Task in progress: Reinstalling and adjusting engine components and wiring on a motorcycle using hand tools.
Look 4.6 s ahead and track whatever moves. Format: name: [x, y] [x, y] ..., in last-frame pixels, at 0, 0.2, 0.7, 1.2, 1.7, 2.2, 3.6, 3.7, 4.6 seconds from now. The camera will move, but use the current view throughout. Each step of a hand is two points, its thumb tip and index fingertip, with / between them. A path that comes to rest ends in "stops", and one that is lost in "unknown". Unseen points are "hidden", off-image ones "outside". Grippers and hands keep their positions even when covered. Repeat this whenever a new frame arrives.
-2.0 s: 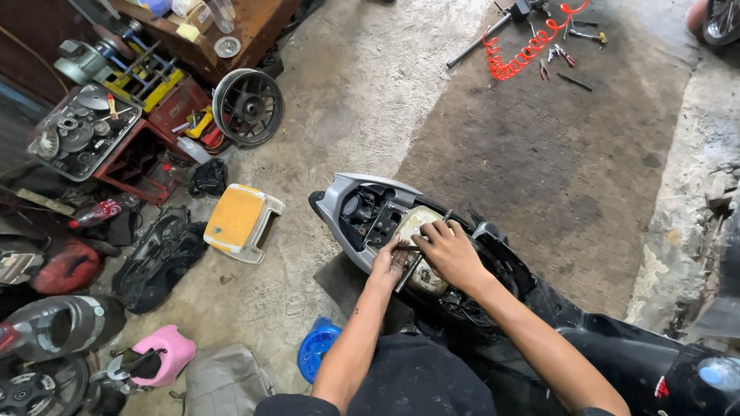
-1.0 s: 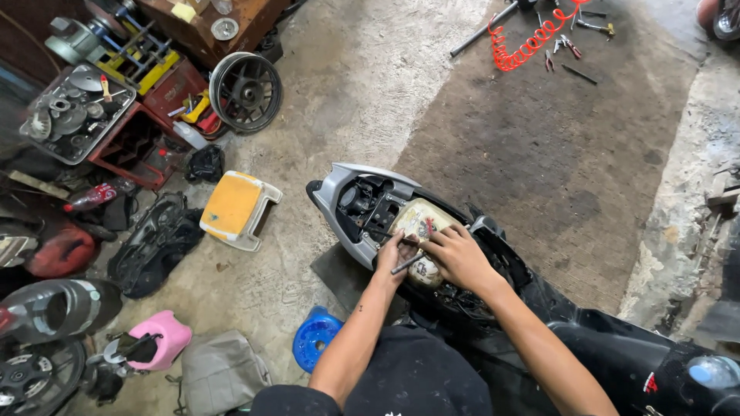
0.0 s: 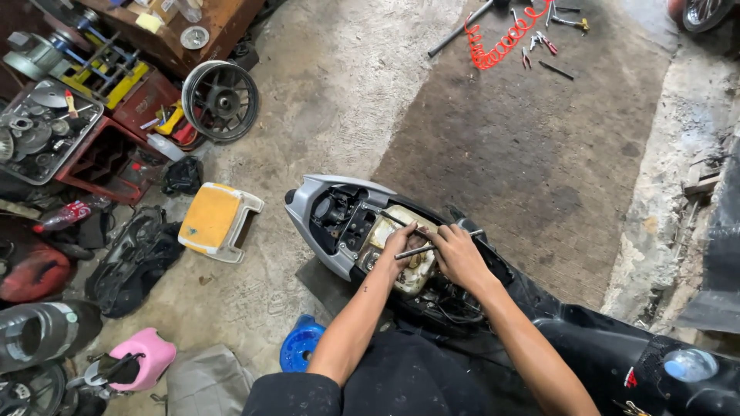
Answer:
metal T-handle socket wrench: [423, 237] [423, 235] [419, 222] [426, 218] [426, 217] [425, 212] [422, 213] [419, 214] [426, 219]
left hand: [418, 220]/[417, 224] [417, 220]/[417, 224] [412, 210]/[414, 213] [411, 203]/[414, 205] stops
right hand: [434, 252]/[430, 238] [434, 252]/[428, 237] [423, 224]/[432, 220] [439, 223]/[443, 214] [433, 208]/[454, 229] [444, 221]/[429, 211] [439, 213]/[439, 206] [428, 200]/[448, 218] [445, 219]/[440, 209]

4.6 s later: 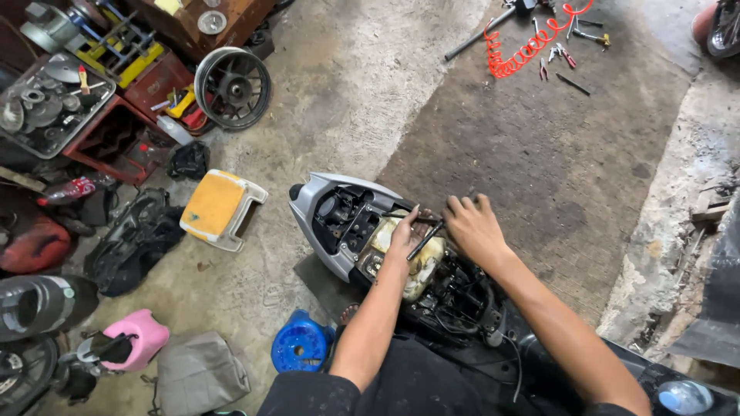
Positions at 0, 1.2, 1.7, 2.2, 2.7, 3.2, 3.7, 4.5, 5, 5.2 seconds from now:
metal T-handle socket wrench: [432, 224] [428, 220] [425, 217] [424, 214] [423, 217] [413, 220] [417, 221] [417, 224] [410, 223] [407, 215]
left hand: [419, 205]/[422, 210] [416, 206]/[418, 209] [410, 201]/[413, 205] [412, 202]/[415, 206] [415, 204]/[417, 209] [413, 205]/[414, 210] [414, 209]/[417, 215] [409, 210]/[411, 214] [403, 205]/[407, 209] [400, 206]/[401, 210]
right hand: [452, 227]/[448, 216] [443, 224]/[443, 219] [442, 224]/[429, 212] [437, 219]/[440, 209] [431, 218]/[440, 213] [424, 228]/[437, 221] [429, 228]/[436, 220] [431, 237]/[438, 234] [419, 226]/[422, 224] [417, 225]/[423, 222]

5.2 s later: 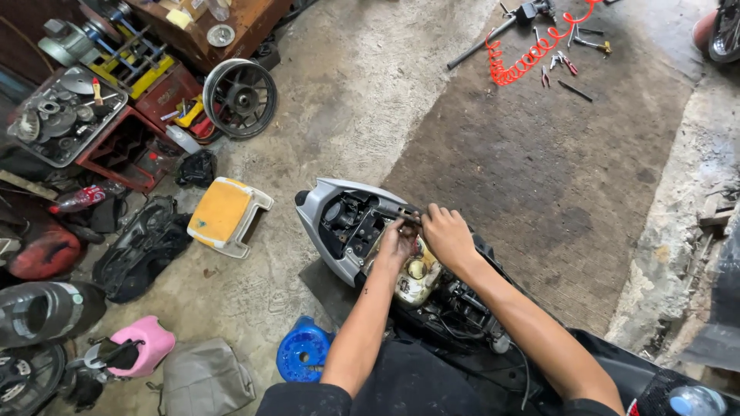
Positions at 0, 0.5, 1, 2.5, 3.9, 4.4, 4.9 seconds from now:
right hand: [424, 229]/[430, 226] [429, 232]/[428, 214] [441, 233]/[425, 216] [436, 218]/[445, 217] [434, 219]/[430, 197] [431, 215]/[441, 229] [436, 229]/[435, 212]

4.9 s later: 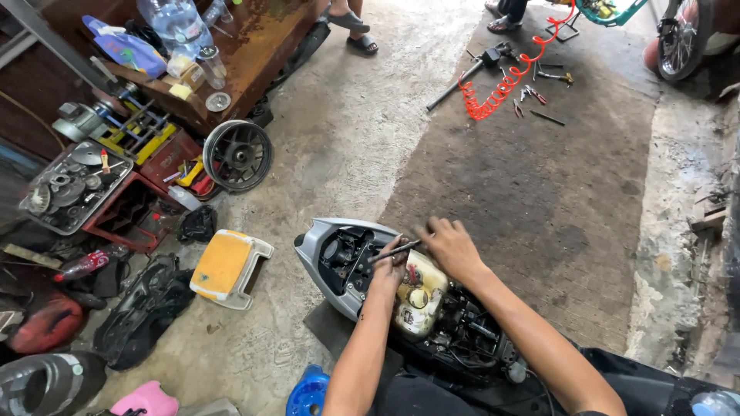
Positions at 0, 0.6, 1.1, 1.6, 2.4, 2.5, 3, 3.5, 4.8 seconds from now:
metal T-handle socket wrench: [406, 246] [406, 248] [400, 243] [400, 240] [409, 283] [414, 298] [413, 321] [406, 325] [409, 308]
left hand: [402, 233]/[401, 236] [403, 232]/[404, 236] [400, 231]/[401, 234] [397, 234]/[397, 237] [394, 271]/[398, 274] [399, 285]/[402, 288] [392, 299]/[394, 303] [387, 300]/[387, 304] [401, 294]/[402, 295]
right hand: [425, 250]/[421, 234] [418, 251]/[410, 236] [412, 249]/[418, 244] [410, 249]/[416, 248] [433, 297]/[432, 286] [439, 313]/[434, 300] [430, 343]/[418, 325] [415, 346]/[409, 333] [420, 324]/[407, 312]

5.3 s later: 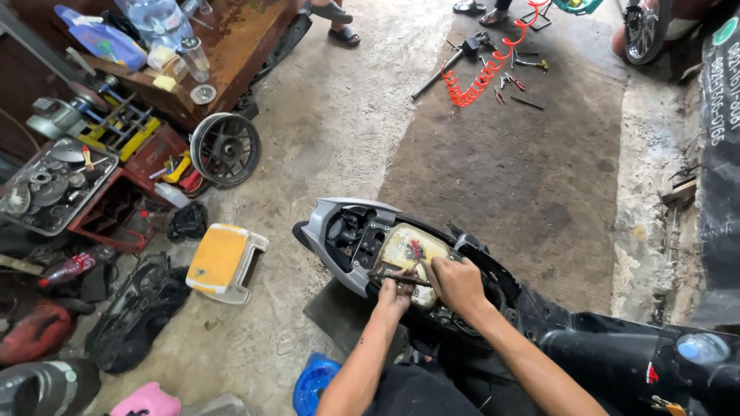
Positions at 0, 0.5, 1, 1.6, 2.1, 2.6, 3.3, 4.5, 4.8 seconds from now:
metal T-handle socket wrench: [412, 278] [411, 275] [409, 273] [409, 263] [416, 273] [410, 289] [396, 283] [406, 263] [413, 271]
left hand: [407, 267]/[406, 268] [407, 267]/[407, 267] [405, 260]/[405, 263] [403, 261]/[402, 265] [402, 262]/[402, 266] [403, 267]/[400, 271] [398, 264]/[402, 267] [402, 212]/[421, 237] [440, 224]/[446, 249]
right hand: [424, 267]/[435, 273] [416, 280]/[419, 252] [426, 281]/[423, 268] [423, 275]/[414, 267] [418, 278]/[416, 273] [405, 274]/[413, 276] [403, 289]/[411, 289] [407, 276]/[407, 302] [413, 280]/[394, 291]

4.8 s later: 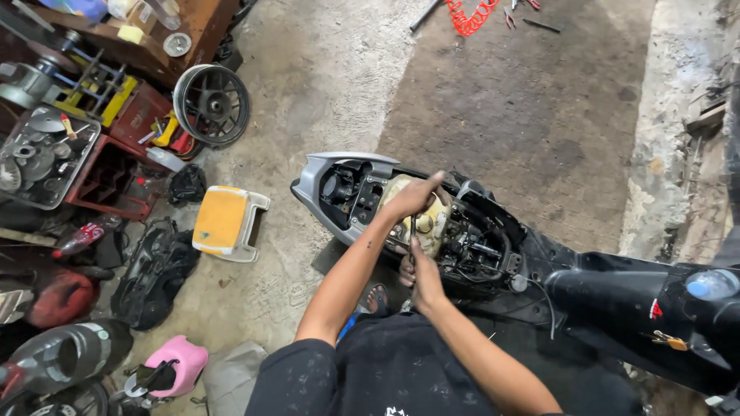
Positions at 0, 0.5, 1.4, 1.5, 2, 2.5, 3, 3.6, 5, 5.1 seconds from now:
metal T-handle socket wrench: [413, 229] [427, 222] [423, 215] [423, 214] [423, 200] [405, 162] [409, 153] [418, 162] [406, 185] [395, 172]
left hand: [440, 176]/[447, 203] [386, 204]/[382, 209] [414, 196]/[410, 189] [413, 195]/[408, 189] [408, 186]/[404, 182] [356, 158]/[376, 152] [383, 113]/[405, 123] [396, 139]/[398, 156] [394, 181]/[384, 185] [384, 179]/[374, 182]
right hand: [412, 239]/[393, 250] [420, 241]/[420, 258] [440, 234]/[434, 217] [439, 234]/[432, 214] [440, 213]/[433, 200] [418, 168]/[421, 163] [412, 166]/[413, 165] [430, 173]/[431, 169] [420, 197]/[416, 185] [410, 181]/[412, 173]

